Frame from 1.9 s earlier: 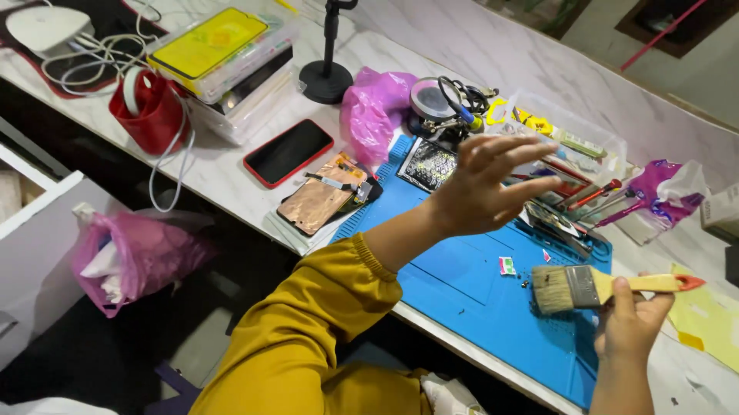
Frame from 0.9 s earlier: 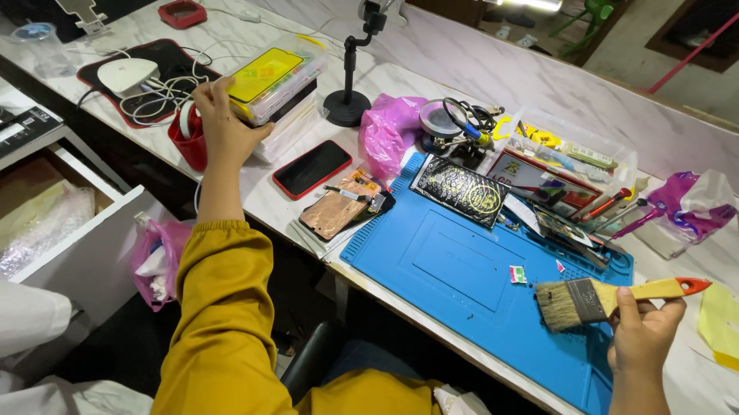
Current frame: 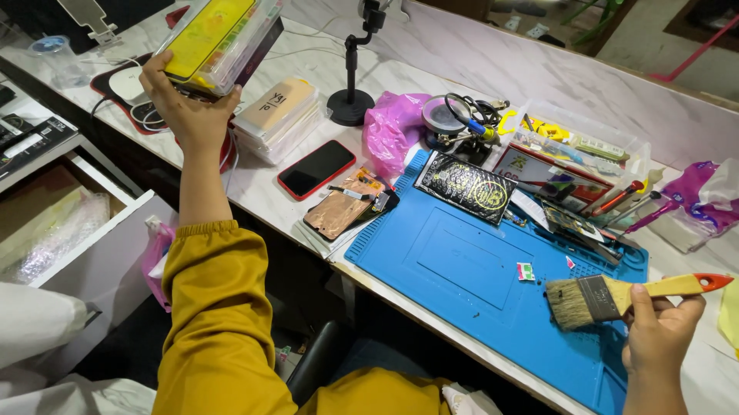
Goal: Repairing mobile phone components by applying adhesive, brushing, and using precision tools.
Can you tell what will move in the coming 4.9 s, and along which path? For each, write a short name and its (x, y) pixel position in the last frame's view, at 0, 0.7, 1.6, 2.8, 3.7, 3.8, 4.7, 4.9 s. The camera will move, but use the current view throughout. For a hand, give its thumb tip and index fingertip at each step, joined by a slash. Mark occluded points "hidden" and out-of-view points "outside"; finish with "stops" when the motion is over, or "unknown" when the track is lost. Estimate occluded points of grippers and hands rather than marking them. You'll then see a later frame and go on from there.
clear plastic box with yellow handle and yellow screen protector on its lid: (219, 40) (268, 82) (274, 79) (283, 73) (256, 66) (259, 69) (245, 87) (236, 94)
flat black box with gold sticker: (252, 60) (285, 106) (288, 104) (285, 106) (270, 100) (272, 102) (266, 123) (254, 132)
left hand: (236, 87)/(172, 60) (271, 124)/(225, 95) (276, 114)/(240, 93) (275, 128)/(225, 75) (254, 126)/(224, 79) (255, 133)/(229, 88) (254, 158)/(221, 119) (244, 167)/(205, 128)

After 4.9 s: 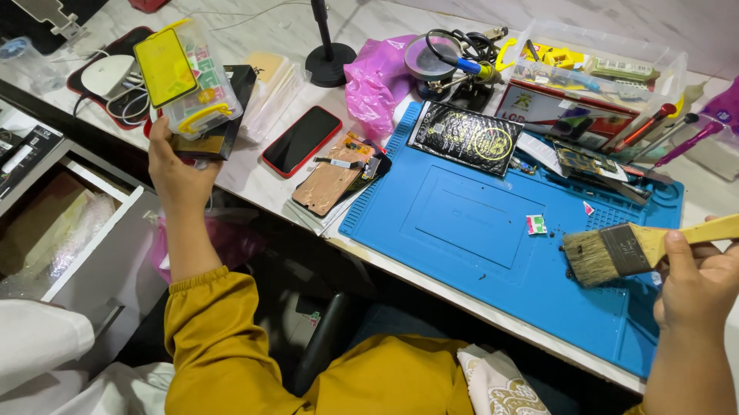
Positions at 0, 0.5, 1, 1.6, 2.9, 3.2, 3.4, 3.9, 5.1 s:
paintbrush with yellow, red-tipped handle: (652, 243) (649, 246) (650, 243) (656, 237) (680, 236) (712, 227) (665, 231) (692, 236) (581, 235)
clear plastic box with yellow handle and yellow screen protector on its lid: (188, 77) (190, 81) (216, 42) (219, 30) hidden hidden hidden hidden hidden
flat black box with gold sticker: (219, 115) (222, 116) (243, 80) (253, 68) stops
left hand: (219, 154)/(165, 120) (221, 156)/(169, 123) (236, 119)/(196, 75) (248, 56)/(209, 53) unknown
right hand: (675, 231)/(708, 221) (674, 232)/(705, 224) (671, 231)/(710, 221) (674, 227)/(726, 218) (649, 250)/(686, 233) (671, 234)/(689, 221) (631, 238)/(653, 222) (667, 247)/(689, 235) (584, 243)/(589, 232)

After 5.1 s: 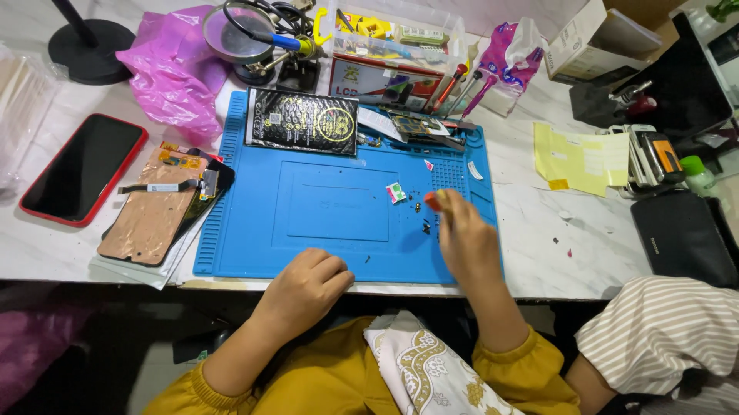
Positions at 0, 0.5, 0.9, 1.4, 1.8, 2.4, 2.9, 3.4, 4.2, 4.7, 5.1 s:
paintbrush with yellow, red-tipped handle: (441, 203) (435, 210) (446, 175) (429, 154) (373, 165) (347, 169) (435, 177) (323, 240) (411, 244) (387, 227) (424, 171)
left hand: (348, 275)/(343, 282) (349, 273)/(341, 281) (351, 273)/(342, 280) (351, 273)/(342, 279) (352, 275)/(343, 280) (353, 278)/(343, 282) (351, 283)/(341, 287) (344, 303)/(342, 294) (344, 302)/(345, 292) (346, 292)/(351, 281) outside/(507, 411)
right hand: (446, 209)/(447, 198) (425, 225)/(435, 214) (439, 187)/(448, 174) (427, 171)/(426, 159) (366, 170)/(348, 163) (340, 177)/(318, 176) (424, 190)/(401, 191) (319, 231)/(295, 246) (416, 240)/(391, 258) (384, 221)/(358, 230) (426, 177)/(407, 165)

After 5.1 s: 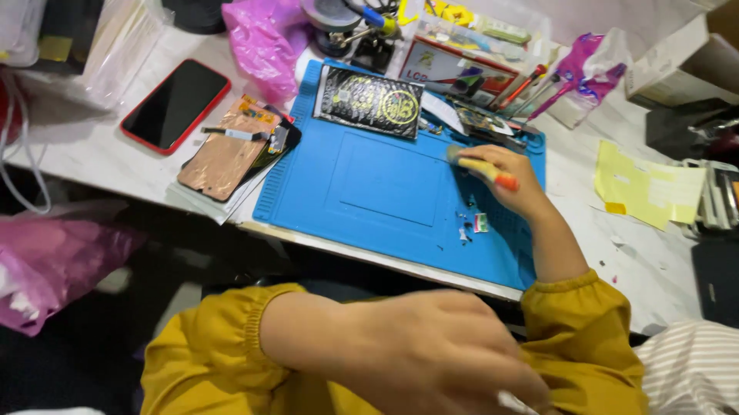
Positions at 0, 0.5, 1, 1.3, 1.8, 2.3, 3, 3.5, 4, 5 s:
paintbrush with yellow, red-tipped handle: (478, 166) (453, 154) (516, 173) (533, 196) (702, 255) (684, 245) (622, 230) (621, 220) stops
crumpled whitish film scrap: hidden hidden hidden hidden (673, 208) (673, 208) (673, 208) (673, 208) (588, 214) (501, 227)
left hand: (507, 402)/(534, 396) (425, 291)/(470, 287) (431, 255)/(434, 243) (435, 245)/(435, 249) (441, 221)/(464, 212) (435, 225)/(452, 219) (435, 234)/(449, 225) stops
right hand: (478, 173)/(461, 158) (455, 164)/(433, 150) (500, 190)/(493, 173) (509, 212)/(506, 190) (664, 254)/(682, 255) (644, 255)/(661, 257) (589, 234)/(601, 242) (609, 231)/(647, 226) (541, 241)/(541, 224) (529, 214)/(520, 207)

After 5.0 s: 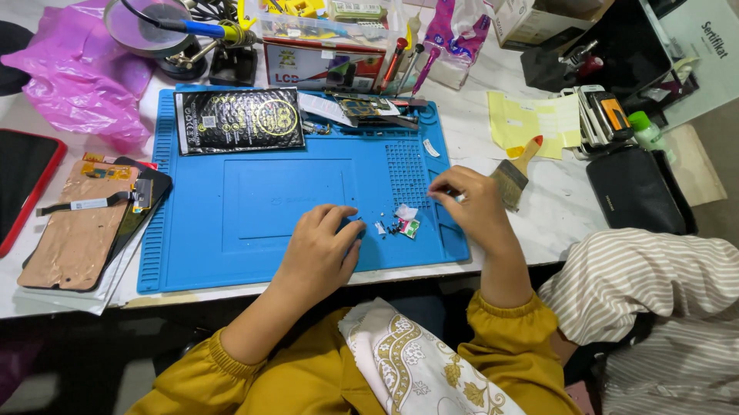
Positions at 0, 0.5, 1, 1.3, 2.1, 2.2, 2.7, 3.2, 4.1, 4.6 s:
paintbrush with yellow, red-tipped handle: (516, 171) (505, 158) (416, 158) (435, 165) (418, 182) (414, 204) (389, 211) (416, 221) (448, 213) (467, 207)
left hand: (355, 241)/(362, 227) (357, 240)/(363, 228) (357, 243)/(362, 234) (357, 244)/(363, 235) (376, 275)/(359, 250) (376, 277)/(356, 255) (389, 279)/(357, 268) (359, 279)/(338, 281) (318, 269)/(306, 283) (377, 257)/(376, 241)
right hand: (439, 192)/(427, 189) (485, 170)/(535, 139) (395, 173)/(401, 153) (413, 180)/(412, 164) (405, 187)/(397, 173) (403, 207)/(393, 195) (376, 219)/(362, 217) (399, 233)/(384, 231) (429, 217)/(419, 200) (441, 208)/(444, 189)

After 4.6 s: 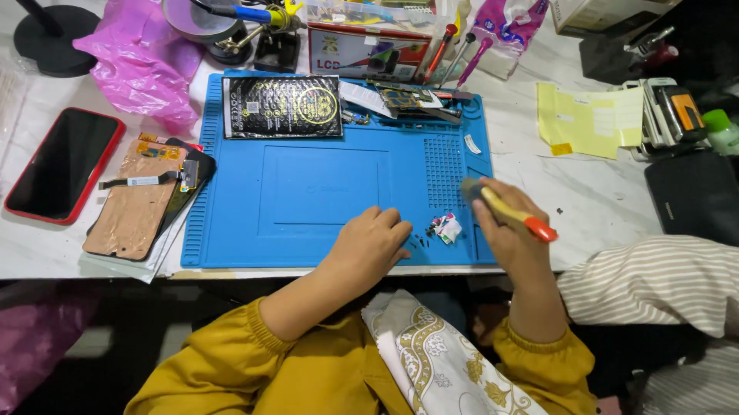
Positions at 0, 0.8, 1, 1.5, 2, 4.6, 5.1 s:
paintbrush with yellow, red-tipped handle: (502, 207) (449, 235) (480, 217) (530, 220) (543, 223) (442, 230) (424, 240)
left hand: (403, 251)/(404, 234) (423, 248)/(427, 228) (419, 248)/(423, 223) (429, 240)/(440, 233) (430, 231)/(438, 235) (84, 284)/(95, 268) (377, 253)/(378, 242)
right hand: (475, 206)/(480, 186) (459, 232)/(457, 212) (469, 220)/(473, 205) (506, 216)/(515, 201) (512, 216)/(520, 200) (433, 217)/(434, 198) (423, 231)/(411, 212)

